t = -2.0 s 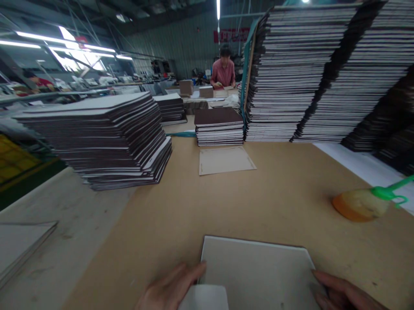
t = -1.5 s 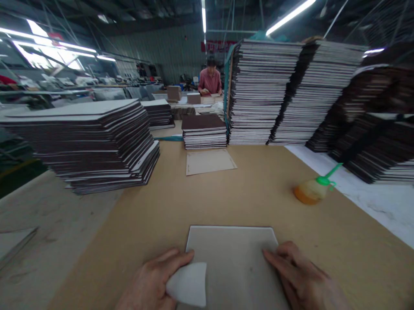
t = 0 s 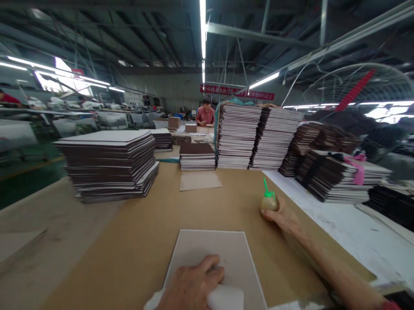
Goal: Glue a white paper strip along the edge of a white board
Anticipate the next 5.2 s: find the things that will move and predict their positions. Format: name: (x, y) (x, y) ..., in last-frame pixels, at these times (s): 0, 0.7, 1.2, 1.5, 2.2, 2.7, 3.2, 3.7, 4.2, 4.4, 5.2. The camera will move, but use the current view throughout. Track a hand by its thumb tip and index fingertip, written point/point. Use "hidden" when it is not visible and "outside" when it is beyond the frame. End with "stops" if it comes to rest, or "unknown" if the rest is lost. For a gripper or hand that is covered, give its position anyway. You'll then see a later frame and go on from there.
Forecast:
glue bottle with green nozzle: (269, 204) (218, 228) (205, 223) (198, 221) (195, 217) (203, 215) (194, 214) (194, 213) (213, 211) (205, 212) (226, 211)
right hand: (263, 209)/(269, 199) (218, 240)/(215, 223) (203, 231)/(203, 225) (197, 227)/(201, 223) (192, 225)/(197, 221) (203, 222)/(208, 218) (194, 221)/(198, 218) (192, 221)/(196, 217) (213, 219)/(214, 215) (206, 220)/(209, 217) (226, 219)/(228, 216)

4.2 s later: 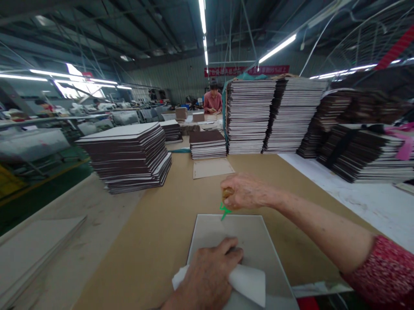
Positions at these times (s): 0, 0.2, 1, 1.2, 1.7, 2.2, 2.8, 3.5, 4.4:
glue bottle with green nozzle: (227, 195) (220, 197) (241, 196) (235, 196) (252, 194) (248, 196) (275, 197) (278, 197) (286, 205)
right hand: (228, 204)/(229, 199) (222, 204)/(224, 201) (241, 203)/(243, 200) (237, 204)/(239, 201) (251, 202)/(254, 201) (249, 203)/(253, 201) (274, 201)/(278, 201) (274, 201)/(277, 201) (282, 205)/(282, 206)

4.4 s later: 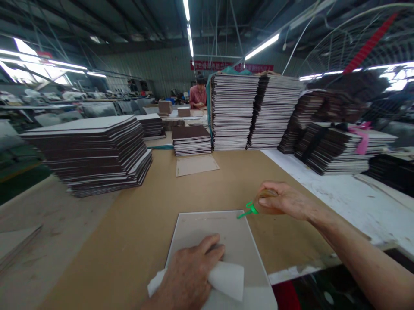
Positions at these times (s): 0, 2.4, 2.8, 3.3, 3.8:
glue bottle with green nozzle: (266, 200) (282, 181) stops
bunch of white paper strips: (214, 276) (205, 241) (211, 252) (177, 246) (157, 237)
single white paper strip: hidden hidden hidden (215, 231) (210, 239)
left hand: (202, 272)/(225, 256) (225, 251)/(233, 257) (230, 264)/(235, 268) (196, 249)/(201, 263) (178, 234)/(169, 256)
right hand: (262, 200)/(262, 201) (243, 212)/(247, 218) (218, 230)/(229, 241) (238, 200)/(235, 207) (240, 236)/(250, 242)

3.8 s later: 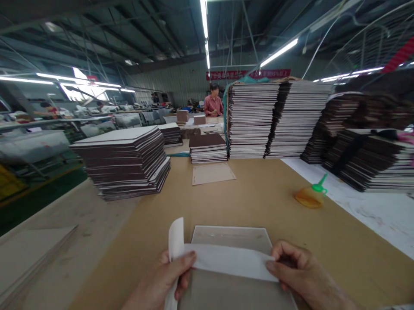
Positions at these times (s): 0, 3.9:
single white paper strip: (230, 261) (228, 235)
right hand: (265, 262)/(276, 271) (262, 236)/(261, 237)

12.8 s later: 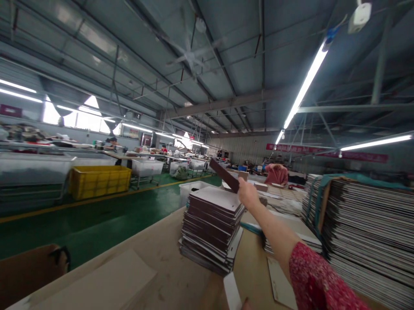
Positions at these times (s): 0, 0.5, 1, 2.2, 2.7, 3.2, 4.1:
bunch of white paper strips: hidden hidden outside outside outside outside (274, 298)
white board with two slots and brown back: (225, 176) outside outside outside outside outside hidden
thin grey cardboard sheet: (283, 282) (283, 282) (283, 282) (283, 282) (283, 282) (283, 282) (297, 289)
right hand: (235, 185)/(237, 182) outside unknown

